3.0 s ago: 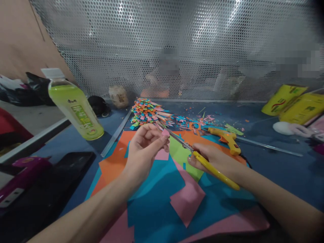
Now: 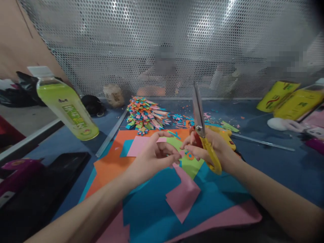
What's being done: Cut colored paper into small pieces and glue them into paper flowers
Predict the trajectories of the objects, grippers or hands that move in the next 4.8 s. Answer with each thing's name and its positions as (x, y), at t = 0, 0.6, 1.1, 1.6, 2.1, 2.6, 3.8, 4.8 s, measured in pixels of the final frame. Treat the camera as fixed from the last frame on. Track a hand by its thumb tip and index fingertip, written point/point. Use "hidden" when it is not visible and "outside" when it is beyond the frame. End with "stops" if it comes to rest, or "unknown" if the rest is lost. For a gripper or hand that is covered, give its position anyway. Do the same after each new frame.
scissors with yellow and red handles: (202, 132) (191, 152) (195, 140) (195, 142) (196, 141) (199, 139) hidden (193, 154)
small pink paper piece: (182, 153) (181, 159) (182, 151) (181, 151) (181, 150) (181, 149) (163, 134) (163, 134)
left hand: (181, 156)/(173, 139) (180, 162)/(177, 145) (181, 153)/(175, 136) (180, 151)/(172, 136) (181, 151)/(174, 136) (179, 149)/(172, 134) (162, 137)/(150, 132) (163, 137)/(151, 132)
right hand: (182, 151)/(192, 143) (181, 163)/(187, 151) (180, 156)/(188, 147) (180, 154)/(194, 146) (181, 154)/(192, 144) (181, 155)/(191, 146) unknown

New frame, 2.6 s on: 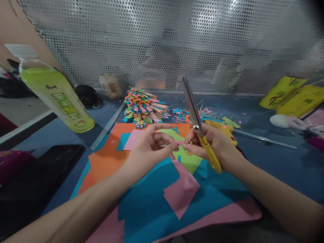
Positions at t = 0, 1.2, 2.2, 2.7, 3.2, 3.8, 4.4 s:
scissors with yellow and red handles: (200, 133) hidden (193, 149) (192, 149) stops
small pink paper piece: (181, 143) (161, 126) (160, 126) (159, 126) stops
left hand: (178, 144)/(171, 127) (159, 130)/(146, 123) (160, 129)/(148, 123) (160, 128)/(146, 124) (158, 128)/(146, 123) stops

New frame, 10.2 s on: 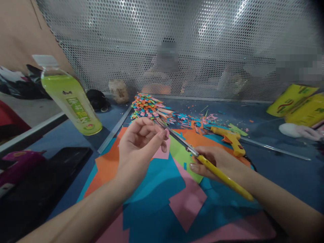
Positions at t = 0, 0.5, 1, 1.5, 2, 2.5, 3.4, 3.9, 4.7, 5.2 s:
scissors with yellow and red handles: (197, 155) (198, 148) (206, 138) (219, 135) (231, 129) (214, 138) (213, 139) (211, 142) (201, 154) (201, 156)
small pink paper piece: (167, 133) (168, 132) (173, 136) (183, 146) (191, 154) (191, 154) (192, 154) (190, 155) (175, 135) (175, 136)
left hand: (165, 133)/(156, 128) (167, 132)/(154, 128) (170, 135)/(162, 127) (184, 147)/(180, 138) (190, 153)/(183, 136) (190, 152)/(181, 136) (192, 157)/(184, 133) (193, 158)/(185, 134) (174, 137)/(162, 121) (175, 139)/(161, 125)
right hand: (185, 172)/(196, 169) (185, 164)/(201, 168) (200, 142)/(196, 164) (214, 151)/(207, 174) (197, 151)/(207, 148) (192, 157)/(201, 152) (194, 157)/(201, 150) (190, 161)/(199, 152) (189, 165)/(191, 163) (191, 168)/(189, 165)

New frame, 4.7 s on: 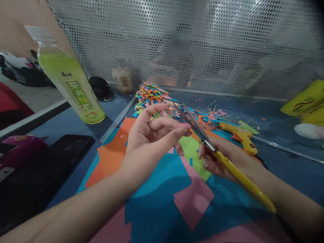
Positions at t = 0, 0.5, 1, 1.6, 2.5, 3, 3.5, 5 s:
scissors with yellow and red handles: (213, 150) (213, 152) (213, 151) (214, 152) (213, 152) (212, 152) (226, 139) (219, 144)
small pink paper piece: (186, 126) (187, 127) (186, 127) (185, 127) (183, 126) (185, 128) (199, 150) (198, 156)
left hand: (185, 129)/(171, 109) (186, 130)/(170, 113) (186, 130)/(169, 113) (186, 130)/(168, 113) (182, 129)/(166, 111) (183, 130)/(171, 113) (201, 152)/(191, 136) (201, 158)/(195, 139)
right hand: (199, 160)/(200, 158) (201, 164)/(197, 161) (199, 162)/(199, 163) (200, 162)/(202, 165) (197, 167)/(207, 169) (198, 164)/(203, 166) (197, 156)/(211, 149) (197, 161)/(206, 148)

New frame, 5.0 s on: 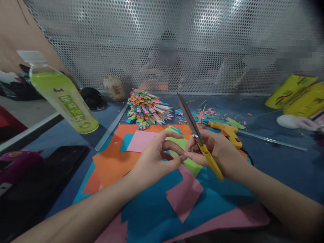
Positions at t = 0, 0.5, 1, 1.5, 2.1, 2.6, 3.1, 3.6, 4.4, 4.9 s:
scissors with yellow and red handles: (200, 142) (209, 130) (195, 151) (193, 151) (208, 137) (209, 137) (197, 148) (199, 150) (198, 150) hidden
small pink paper piece: (184, 155) (178, 137) (169, 133) (176, 142) (185, 148) (185, 149) (173, 134) (168, 131) stops
left hand: (188, 157)/(181, 140) (178, 139)/(166, 127) (171, 135)/(156, 125) (178, 143)/(166, 131) (182, 151)/(177, 140) (185, 150)/(175, 137) (173, 136)/(156, 118) (169, 134)/(154, 120) (167, 134)/(149, 120) (166, 134)/(149, 121)
right hand: (182, 159)/(190, 147) (187, 142)/(197, 140) (180, 162)/(187, 160) (176, 161)/(185, 156) (185, 152)/(196, 147) (186, 153)/(194, 147) (186, 159)/(191, 157) (186, 162)/(187, 161) (187, 162)/(187, 162) unknown

